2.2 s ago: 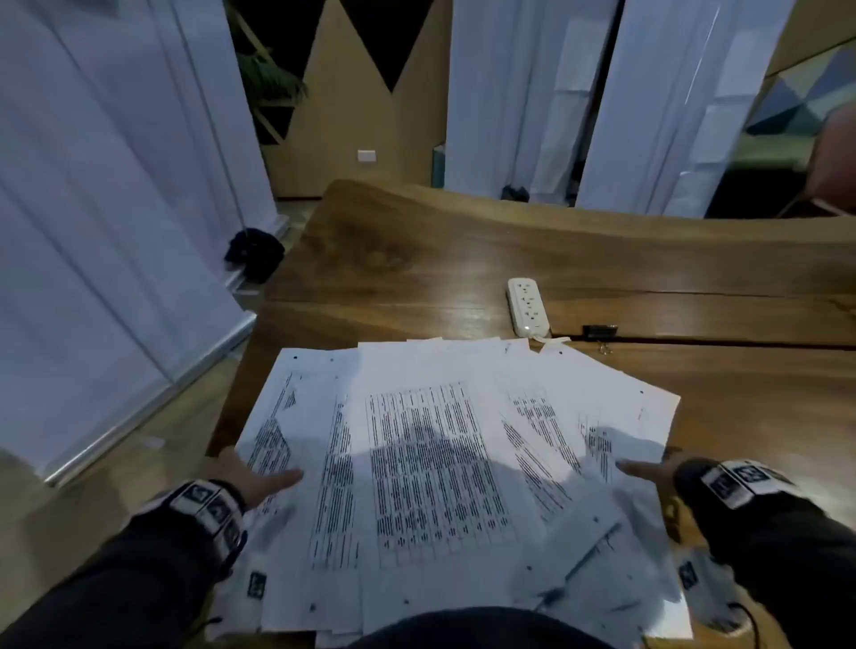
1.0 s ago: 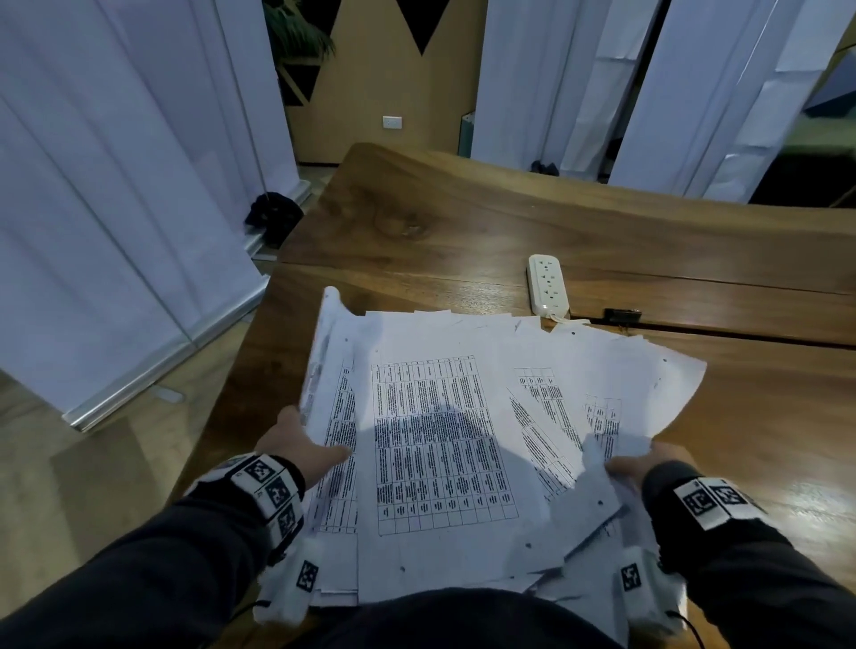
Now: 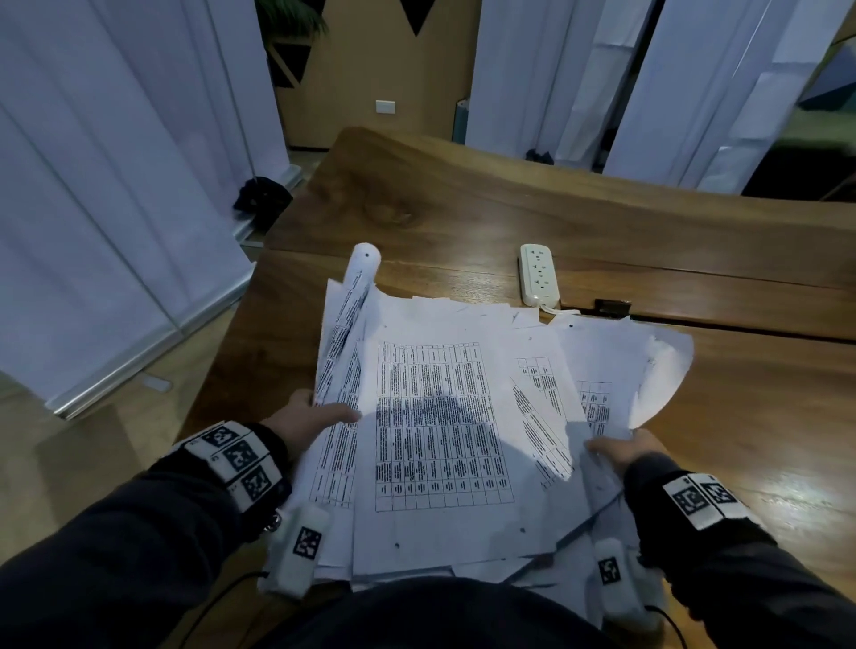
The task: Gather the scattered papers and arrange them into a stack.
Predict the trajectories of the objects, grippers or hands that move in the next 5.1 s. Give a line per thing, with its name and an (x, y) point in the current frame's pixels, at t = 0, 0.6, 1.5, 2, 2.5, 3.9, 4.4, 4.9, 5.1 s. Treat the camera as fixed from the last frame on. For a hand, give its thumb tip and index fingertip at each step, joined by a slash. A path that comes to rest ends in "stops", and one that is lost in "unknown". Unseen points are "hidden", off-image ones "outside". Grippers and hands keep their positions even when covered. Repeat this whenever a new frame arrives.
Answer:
stack of printed papers: (461, 435) (465, 431) (471, 420) (475, 422) (476, 419) (441, 413) (437, 413) (415, 492) (354, 443)
fanned bunch of printed papers: (615, 395) (613, 394) (635, 370) (639, 373) (641, 363) hidden hidden (591, 287) (552, 338)
left hand: (370, 414)/(317, 396) (370, 424)/(322, 400) (323, 401)/(312, 406) (295, 388)/(296, 386) (298, 420)/(295, 419) (311, 438)/(290, 415) (314, 440)/(289, 415) (319, 423)/(302, 422) (295, 393)/(299, 414)
right hand: (584, 449)/(613, 451) (592, 454)/(623, 459) (617, 455)/(637, 452) (631, 459)/(648, 457) (628, 453)/(649, 461) unknown

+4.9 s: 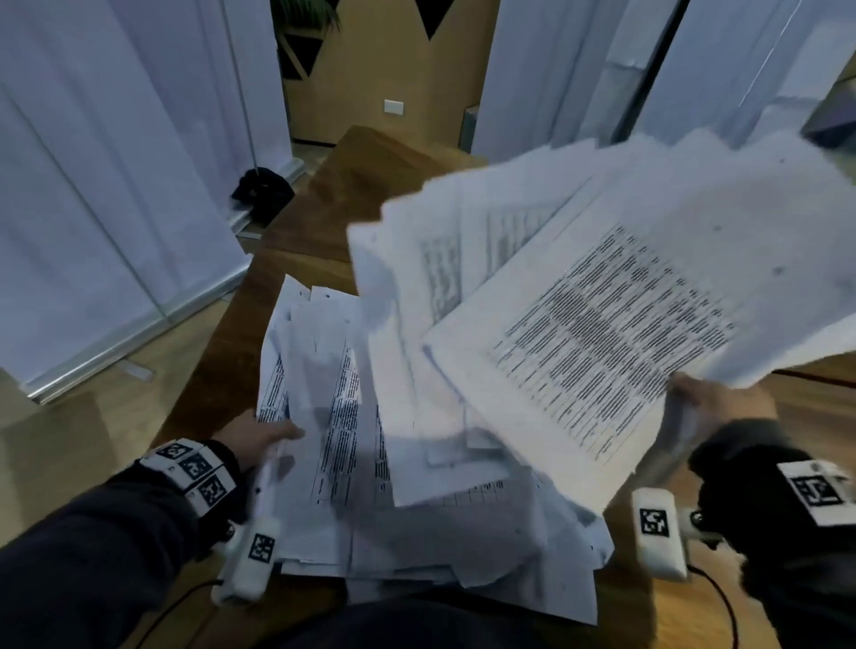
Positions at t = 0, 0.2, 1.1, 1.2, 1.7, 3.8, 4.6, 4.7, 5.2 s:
stack of printed papers: (401, 515) (341, 460) (407, 443) (406, 449) (406, 455) hidden (378, 475) (324, 459) (399, 451)
fanned bunch of printed papers: (595, 314) (552, 363) (442, 455) (408, 463) hidden hidden hidden hidden hidden
single printed sheet: hidden hidden hidden hidden (542, 431) hidden (497, 336) (453, 390) (412, 471)
left hand: (305, 438)/(288, 433) (282, 404)/(285, 427) (301, 426)/(296, 421) (298, 427)/(297, 420) (293, 437)/(292, 418) unknown
right hand: (675, 379)/(699, 384) (609, 409)/(625, 412) (507, 426)/(522, 420) (479, 437)/(496, 427) (548, 436)/(590, 421) unknown

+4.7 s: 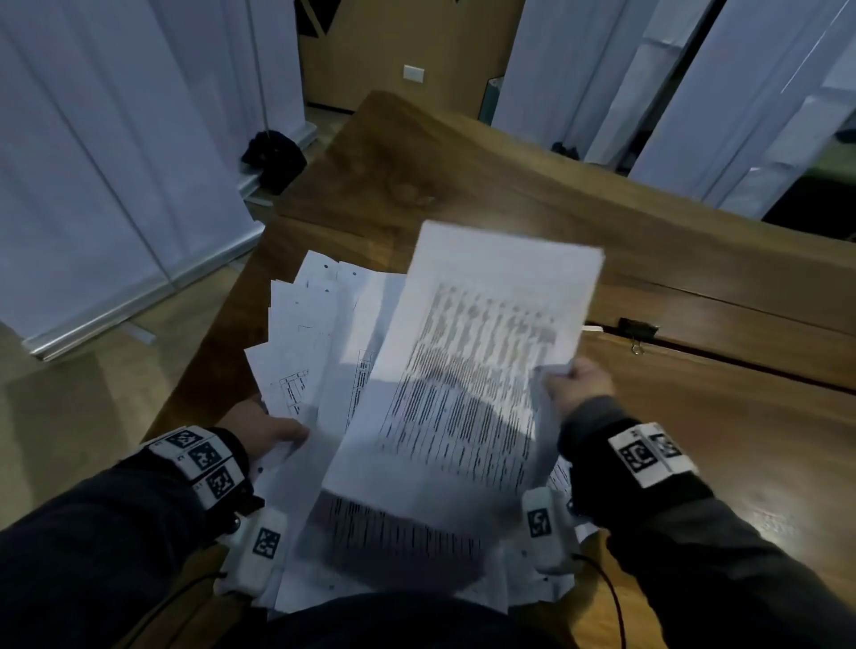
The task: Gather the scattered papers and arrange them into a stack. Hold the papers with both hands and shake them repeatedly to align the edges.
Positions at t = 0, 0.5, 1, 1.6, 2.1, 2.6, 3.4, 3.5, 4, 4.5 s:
stack of printed papers: (334, 442) (412, 438) (415, 439) (410, 440) (409, 443) (419, 445) (507, 291) (513, 296) (542, 324) (555, 311)
single printed sheet: (471, 379) (423, 458) hidden hidden hidden hidden hidden hidden hidden hidden
left hand: (307, 436)/(299, 414) (314, 434)/(305, 409) (314, 436)/(307, 410) (302, 437)/(297, 411) (306, 436)/(302, 411) (322, 450)/(308, 430) (373, 371)/(364, 352) unknown
right hand: (544, 378)/(541, 377) (504, 399)/(552, 412) (562, 425)/(566, 411) (534, 450)/(534, 444) (536, 432)/(542, 440) (486, 431)/(525, 436) (588, 369)/(604, 360) unknown

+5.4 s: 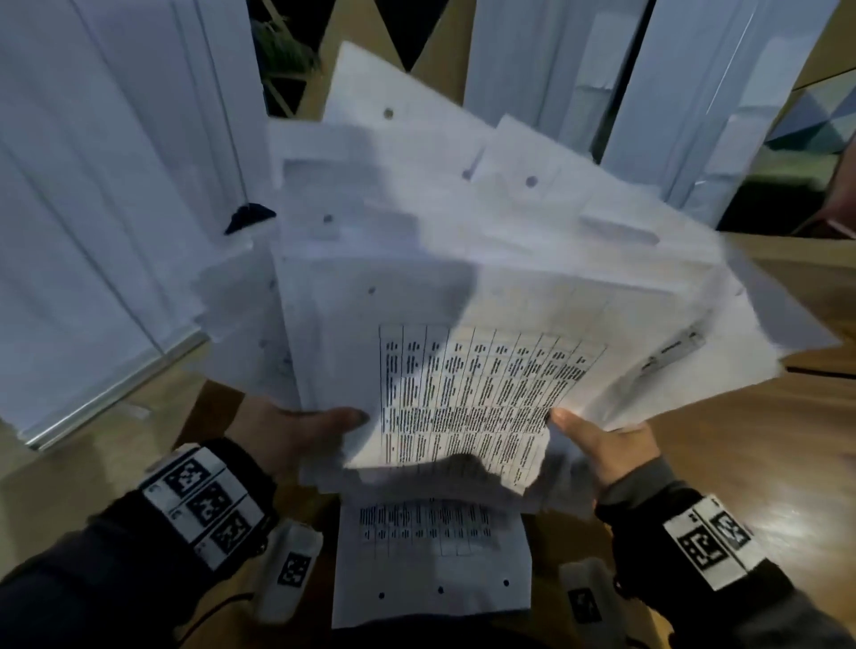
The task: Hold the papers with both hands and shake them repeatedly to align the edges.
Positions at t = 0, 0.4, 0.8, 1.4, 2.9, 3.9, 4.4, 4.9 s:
stack of printed papers: (481, 341) (478, 360) (488, 351) (492, 344) (481, 362) (570, 334) (618, 291) (615, 307)
few hole-punched printed sheets: (431, 555) (431, 555) (431, 555) (431, 555) (431, 555) (397, 473) (450, 497) (440, 492)
left hand: (364, 414)/(344, 398) (361, 415)/(342, 371) (380, 445)/(357, 403) (363, 387)/(344, 422) (390, 434)/(364, 432) (390, 486)/(356, 437) (423, 492)/(379, 425) (402, 452)/(368, 403)
right hand: (551, 406)/(572, 436) (558, 407)/(565, 408) (554, 406)/(560, 424) (559, 399)/(564, 435) (543, 424)/(560, 417) (637, 368)/(648, 371) (693, 349)/(713, 335) (717, 378)/(695, 374)

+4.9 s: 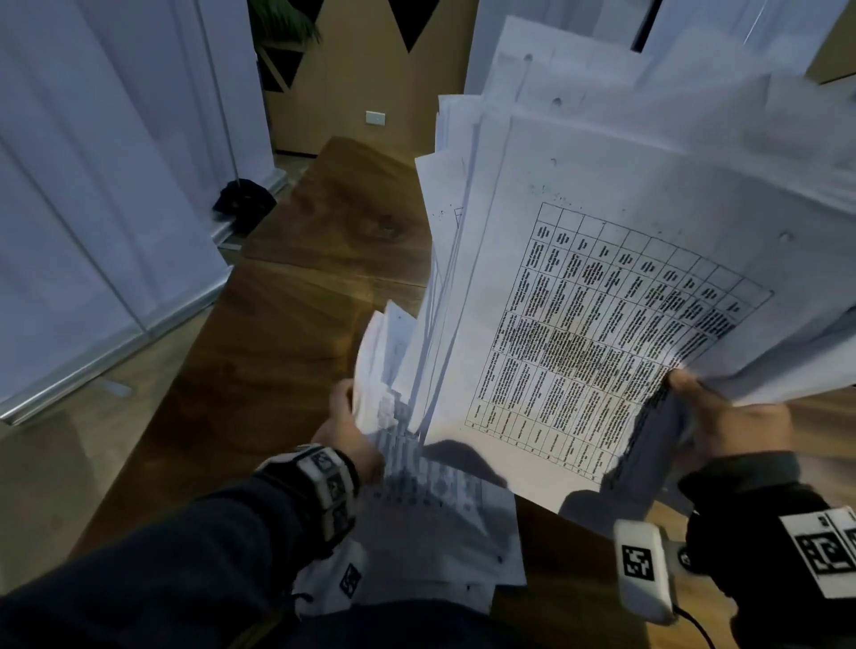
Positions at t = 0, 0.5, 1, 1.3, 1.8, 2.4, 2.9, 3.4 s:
stack of printed papers: (609, 301) (589, 301) (454, 320) (445, 350) (466, 258) (457, 345) (464, 363) (460, 375)
few hole-punched printed sheets: (421, 482) (232, 242) hidden hidden hidden hidden hidden hidden
left hand: (385, 441)/(352, 389) (207, 332)/(201, 320) (343, 337)/(315, 317) (348, 377)/(338, 370) (355, 335)/(345, 331) (384, 421)/(356, 383) (368, 391)/(357, 385) (379, 411)/(358, 398)
right hand: (710, 378)/(686, 373) (623, 351)/(638, 354) (516, 369)/(533, 371) (522, 398)/(538, 390) (521, 383)/(549, 389) (571, 461)/(571, 388) (576, 417)/(546, 381) (555, 453)/(570, 420)

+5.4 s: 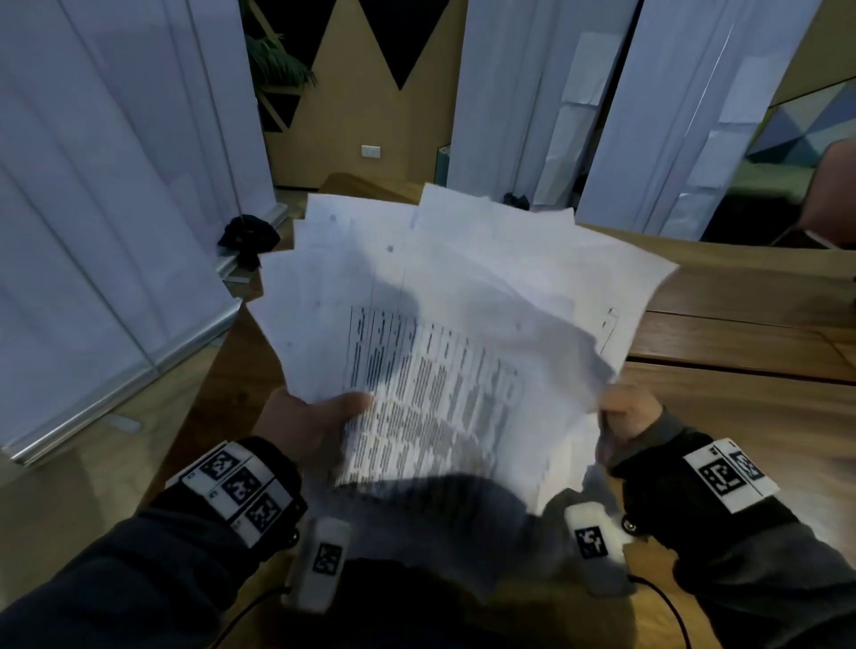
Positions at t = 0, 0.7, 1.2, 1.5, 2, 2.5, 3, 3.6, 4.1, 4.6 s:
stack of printed papers: (448, 375) (446, 345) (453, 358) (443, 359) (449, 364) (480, 308) (474, 352) (462, 370) (463, 372) (454, 368)
left hand: (381, 396)/(359, 372) (363, 391)/(335, 357) (374, 410)/(353, 378) (363, 466)/(357, 381) (363, 445)/(356, 371) (399, 396)/(382, 361) (404, 377)/(386, 338) (392, 412)/(381, 360) (410, 425)/(382, 359) (387, 410)/(380, 365)
right hand: (549, 397)/(531, 379) (538, 374)/(572, 336) (539, 417)/(569, 339) (597, 378)/(564, 304) (625, 332)/(597, 246) (554, 365)/(578, 307) (598, 343)/(593, 284) (647, 272)/(662, 282) (585, 273)/(583, 266) (617, 263)/(600, 226)

